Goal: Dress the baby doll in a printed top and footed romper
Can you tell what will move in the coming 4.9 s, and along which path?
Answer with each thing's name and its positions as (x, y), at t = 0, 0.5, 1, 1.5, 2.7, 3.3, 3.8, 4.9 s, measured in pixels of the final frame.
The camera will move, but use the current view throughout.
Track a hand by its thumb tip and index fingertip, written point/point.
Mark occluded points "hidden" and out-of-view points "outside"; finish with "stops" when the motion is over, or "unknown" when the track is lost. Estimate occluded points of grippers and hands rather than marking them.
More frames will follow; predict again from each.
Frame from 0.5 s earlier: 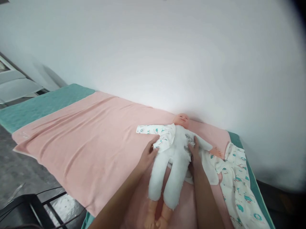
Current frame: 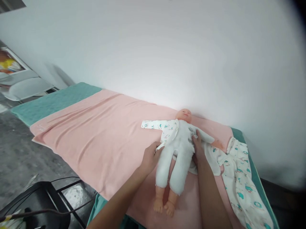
baby doll: (178, 148) (178, 146) (178, 146) (179, 146) (172, 150) (171, 149) (174, 149) (176, 141)
white printed baby top: (170, 134) (170, 136) (170, 136) (173, 137) (191, 144) (192, 137) (192, 136) (181, 138)
left hand: (162, 147)/(164, 147) (160, 152)/(161, 146) (157, 151)/(159, 143) (174, 160)/(175, 159) (208, 138)/(213, 137) (204, 140)/(204, 139) (197, 129)/(197, 127) (173, 121)/(174, 120)
right hand: (193, 136)/(198, 131) (194, 136)/(198, 131) (194, 136)/(197, 131) (193, 136)/(197, 131) (237, 144)/(237, 147) (228, 135)/(225, 139) (198, 134)/(195, 131) (188, 140)/(185, 140)

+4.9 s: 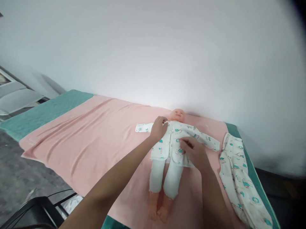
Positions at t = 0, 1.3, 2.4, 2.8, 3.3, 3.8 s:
white printed baby top: (174, 140) (169, 144) (169, 132) (170, 132) (169, 132) (167, 133)
left hand: (166, 123)/(167, 122) (150, 161)/(152, 161) (147, 118)/(152, 118) (136, 119)/(139, 118) (136, 123)/(132, 121) (153, 152)/(154, 143)
right hand: (181, 142)/(179, 142) (190, 173)/(190, 167) (201, 130)/(198, 131) (208, 138)/(204, 137) (203, 145)/(203, 144) (182, 157)/(184, 152)

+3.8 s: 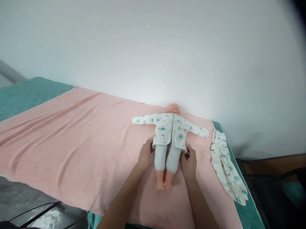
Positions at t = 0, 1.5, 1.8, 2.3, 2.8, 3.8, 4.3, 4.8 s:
white printed romper pants: (226, 165) (226, 165) (245, 160) (183, 166) (135, 199) (166, 163) (171, 158) (162, 179)
left hand: (156, 149)/(156, 141) (139, 150)/(137, 148) (146, 143)/(146, 142) (202, 198)/(192, 188) unknown
right hand: (183, 152)/(185, 147) (238, 194)/(231, 181) (262, 159)/(252, 151) (250, 121)/(243, 108) unknown

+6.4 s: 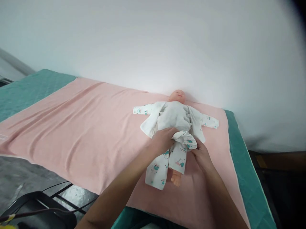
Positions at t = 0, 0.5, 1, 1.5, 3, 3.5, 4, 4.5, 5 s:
baby doll: (175, 123) (172, 126) (173, 124) (173, 125) (175, 131) (174, 131) (171, 133) (172, 127) (172, 127)
white printed romper pants: (171, 155) (163, 157) (163, 152) (161, 155) (174, 179) (169, 179) (164, 177) (164, 155) (164, 152)
left hand: (172, 140)/(179, 135) (157, 140)/(163, 137) (161, 140)/(165, 137) (159, 133)/(164, 134) (172, 209)/(170, 181) (153, 193)/(156, 178) (151, 165)/(157, 161) (157, 140)/(155, 138) (157, 134)/(157, 132)
right hand: (188, 147)/(188, 140) (165, 148)/(164, 143) (165, 133)/(168, 133) (163, 151)/(159, 136) (169, 156)/(169, 158) (169, 161)/(169, 162) (164, 168)/(164, 163) (169, 149)/(166, 144) (167, 143)/(166, 139)

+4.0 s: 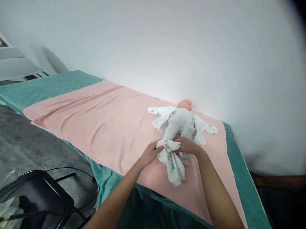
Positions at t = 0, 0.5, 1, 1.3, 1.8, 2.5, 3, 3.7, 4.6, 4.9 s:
white printed romper pants: (172, 158) (172, 145) (173, 142) (176, 143) (173, 147) (176, 143) (177, 137) (176, 138) (177, 139) (179, 139)
left hand: (164, 145)/(167, 146) (168, 131)/(165, 131) (168, 127)/(167, 127) (166, 130)/(169, 129) (166, 139)/(170, 138) (177, 132)/(176, 131) (171, 120)/(167, 123) (170, 113)/(167, 118) (172, 123)/(172, 123) (175, 122)/(176, 121)
right hand: (173, 152)/(172, 149) (176, 140)/(174, 137) (175, 135)/(175, 132) (189, 130)/(186, 134) (175, 143)/(176, 141) (178, 127)/(184, 131) (188, 125)/(187, 125) (196, 123)/(197, 124) (193, 129)/(190, 124) (192, 126)/(191, 122)

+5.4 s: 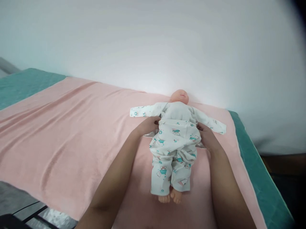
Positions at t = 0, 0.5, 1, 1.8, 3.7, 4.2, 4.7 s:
left hand: (161, 127)/(163, 125) (177, 128)/(177, 126) (172, 108)/(169, 110) (163, 118)/(159, 121) unknown
right hand: (192, 130)/(192, 127) (185, 129)/(185, 125) (182, 111)/(185, 113) (193, 127)/(194, 127) (189, 120)/(187, 121) unknown

